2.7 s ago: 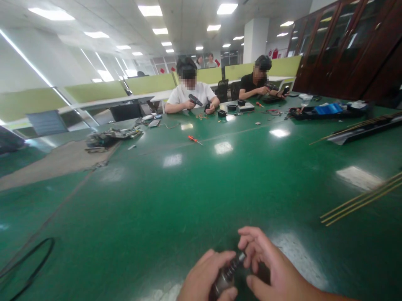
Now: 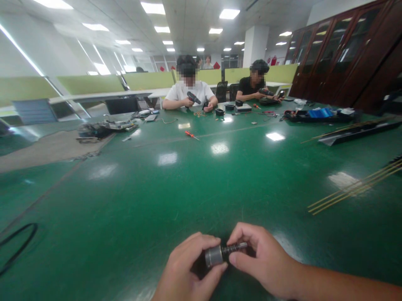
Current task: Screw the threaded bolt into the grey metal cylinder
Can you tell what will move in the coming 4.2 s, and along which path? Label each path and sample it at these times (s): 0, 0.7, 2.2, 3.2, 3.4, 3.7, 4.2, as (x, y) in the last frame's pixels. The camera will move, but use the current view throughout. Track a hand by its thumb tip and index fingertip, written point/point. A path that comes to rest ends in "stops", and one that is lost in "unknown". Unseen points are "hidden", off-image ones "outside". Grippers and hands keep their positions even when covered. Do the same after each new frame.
grey metal cylinder: (214, 256) (211, 256) (209, 256) (206, 254) stops
left hand: (219, 262)/(221, 247) (218, 261)/(219, 246) (217, 261)/(217, 245) (213, 260)/(211, 243) (213, 259)/(211, 243) stops
right hand: (231, 260)/(232, 254) (232, 259)/(233, 254) (232, 256)/(234, 253) (230, 252)/(235, 251) (230, 252)/(235, 251) (230, 251)/(235, 249) (231, 248)/(237, 247)

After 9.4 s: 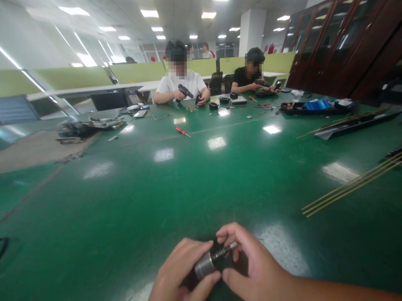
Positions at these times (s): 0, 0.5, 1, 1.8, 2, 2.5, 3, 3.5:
grey metal cylinder: (205, 266) (207, 264) (204, 261) (202, 260) (203, 260) (199, 260) (198, 258) (194, 256)
left hand: (216, 273)/(217, 246) (217, 269)/(216, 247) (215, 269)/(215, 249) (212, 267)/(212, 249) (211, 267)/(211, 249) (208, 266)/(207, 247) (206, 263)/(205, 246) (202, 259)/(203, 245)
right hand: (232, 277)/(217, 242) (225, 267)/(218, 258) (224, 264)/(223, 263) (222, 260)/(226, 261) (222, 263)/(225, 261) (221, 260)/(226, 261) (222, 258)/(228, 258) (222, 256)/(230, 256)

